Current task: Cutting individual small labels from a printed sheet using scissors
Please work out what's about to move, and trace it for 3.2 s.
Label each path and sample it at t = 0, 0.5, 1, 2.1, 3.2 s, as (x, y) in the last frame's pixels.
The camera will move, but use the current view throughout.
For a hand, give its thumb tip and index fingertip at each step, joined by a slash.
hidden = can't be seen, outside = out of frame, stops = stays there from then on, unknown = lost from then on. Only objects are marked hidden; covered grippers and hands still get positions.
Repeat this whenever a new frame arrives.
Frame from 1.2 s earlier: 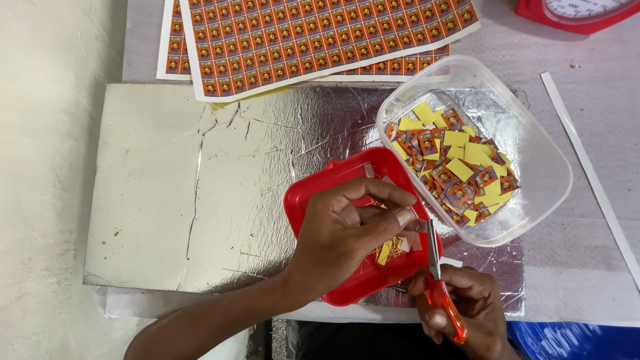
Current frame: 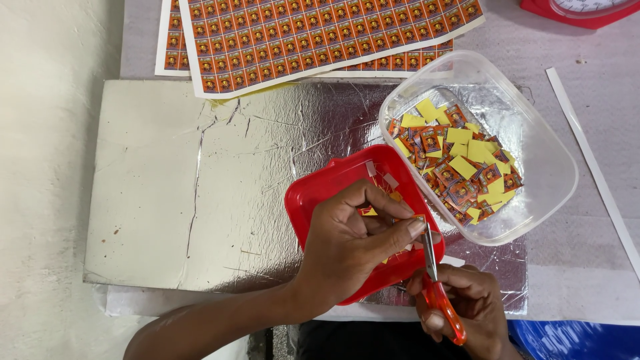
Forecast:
orange-handled scissors: (436, 288) (436, 288) (439, 287) (438, 288) (479, 319)
small orange printed label: (419, 220) (420, 220) (423, 225) (418, 207) (481, 131)
left hand: (418, 228)/(403, 219) (419, 230)/(403, 221) (423, 234)/(405, 225) (414, 215)/(402, 203) (479, 141)/(496, 129)
right hand: (425, 316)/(411, 295) (424, 317)/(411, 294) (429, 315)/(412, 291) (427, 318)/(413, 294) (451, 343)/(466, 303)

